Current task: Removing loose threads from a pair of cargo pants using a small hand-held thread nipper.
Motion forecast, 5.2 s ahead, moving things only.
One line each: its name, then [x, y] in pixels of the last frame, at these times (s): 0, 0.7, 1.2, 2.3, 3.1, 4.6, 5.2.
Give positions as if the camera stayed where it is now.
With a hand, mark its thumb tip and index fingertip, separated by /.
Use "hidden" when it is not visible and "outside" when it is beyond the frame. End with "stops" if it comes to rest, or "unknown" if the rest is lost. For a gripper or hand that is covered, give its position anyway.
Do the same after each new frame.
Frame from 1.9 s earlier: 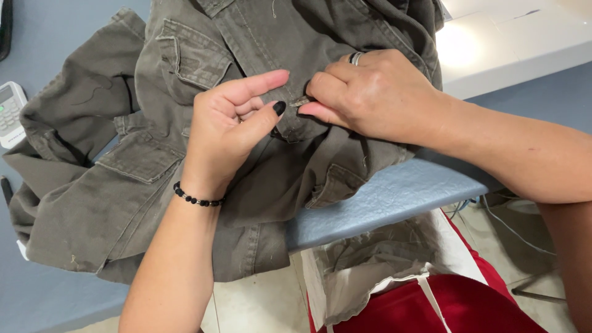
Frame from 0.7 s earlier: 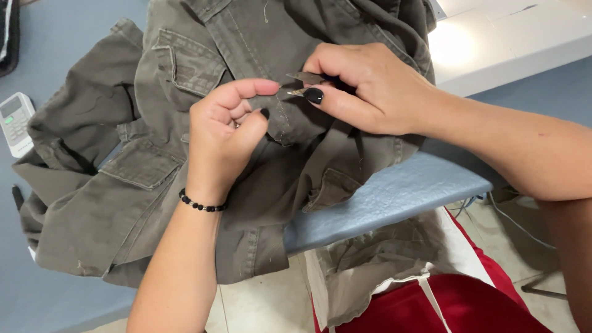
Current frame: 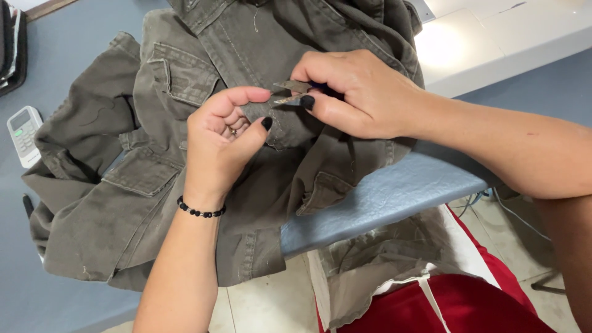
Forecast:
blue-handled thread nipper: [302, 92] [304, 90] [316, 95] [305, 118] [312, 126] [313, 107] [305, 107]
left hand: [262, 123]/[268, 98] [276, 122]/[265, 82] [271, 122]/[264, 72] [261, 117]/[264, 73] [260, 112]/[262, 66] [280, 137]/[277, 127] [282, 135]/[281, 129]
right hand: [310, 97]/[301, 95] [308, 104]/[301, 95] [289, 117]/[296, 110] [300, 103]/[286, 108] [297, 107]/[284, 110] [312, 121]/[304, 96] [304, 118]/[301, 100]

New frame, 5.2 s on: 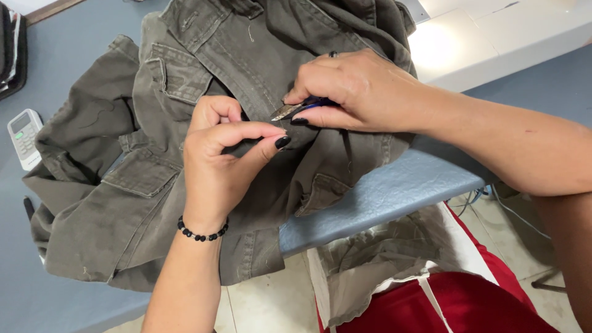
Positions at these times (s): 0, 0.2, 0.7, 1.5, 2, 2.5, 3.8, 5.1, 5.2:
blue-handled thread nipper: [302, 106] [301, 106] [310, 121] [305, 124] [309, 78] [309, 96] [305, 118] stops
left hand: [279, 135]/[278, 129] [283, 139]/[281, 132] [276, 128]/[272, 125] [282, 132]/[279, 129] [212, 116]/[192, 85] [282, 129]/[274, 77] [272, 136]/[279, 90] stops
right hand: [300, 118]/[297, 100] [299, 115]/[301, 102] [309, 133]/[306, 112] [300, 133]/[308, 115] [306, 85]/[304, 76] [307, 105]/[305, 92] [305, 118]/[309, 115] [306, 118]/[307, 114] [303, 122]/[308, 119]

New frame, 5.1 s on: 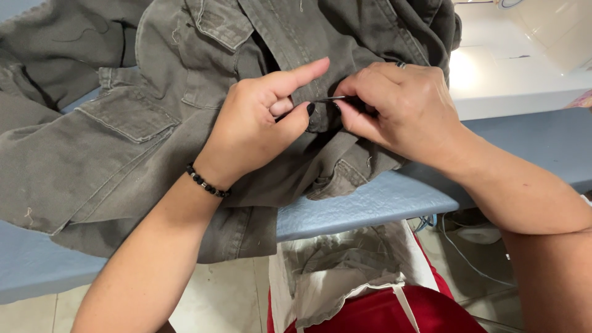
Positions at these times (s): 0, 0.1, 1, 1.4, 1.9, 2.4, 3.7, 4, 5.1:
blue-handled thread nipper: [340, 99] [340, 101] [346, 110] stops
left hand: [305, 109]/[327, 63] [303, 109]/[327, 63] [304, 115]/[323, 52] stops
right hand: [341, 98]/[345, 94] [339, 101]/[344, 99] [341, 109]/[344, 108] [337, 109]/[346, 109] [339, 108]/[347, 104] [337, 115]/[344, 113] [339, 107]/[350, 105] stops

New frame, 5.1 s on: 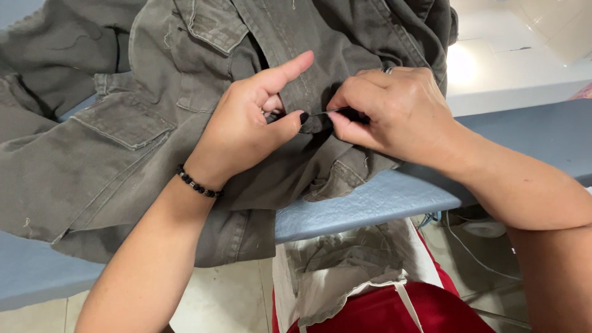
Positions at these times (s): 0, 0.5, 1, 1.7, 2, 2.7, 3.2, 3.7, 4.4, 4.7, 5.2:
blue-handled thread nipper: [339, 112] [339, 112] [339, 115] [340, 111] [339, 112] [339, 112] [339, 113] [342, 95] [351, 99] [341, 120] [343, 123]
olive green cargo pants: [242, 129] [243, 129] [245, 130] [244, 129] [244, 129] [244, 130] [244, 129] [245, 128] [248, 117] [250, 117] [253, 114]
left hand: [297, 117]/[312, 54] [296, 115]/[313, 56] [300, 116]/[313, 57] [298, 112]/[311, 54] [298, 112]/[312, 54] [299, 113]/[312, 54] [295, 113]/[313, 54] [297, 111]/[308, 53] [287, 117]/[311, 47] stops
right hand: [332, 109]/[343, 106] [333, 106]/[341, 106] [335, 109]/[340, 110] [335, 106]/[342, 107] [333, 105]/[341, 105] [332, 106]/[340, 105] [333, 106]/[340, 107] [330, 99]/[341, 97] [337, 109]/[333, 101] [327, 127]/[314, 111] [323, 130]/[313, 73]

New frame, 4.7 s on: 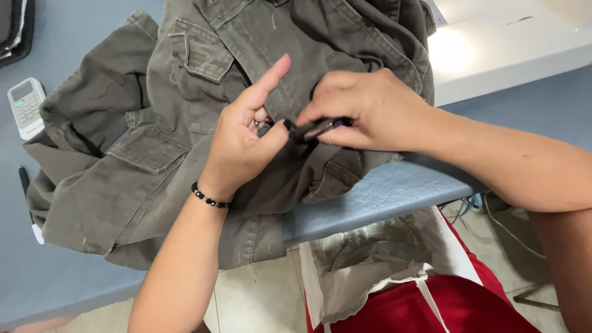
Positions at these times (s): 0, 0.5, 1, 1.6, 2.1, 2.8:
right hand: [314, 135]/[299, 122] [313, 137]/[292, 89] [314, 146]/[317, 132] [307, 132]/[300, 112] [306, 136]/[312, 128] [314, 122]/[327, 122]

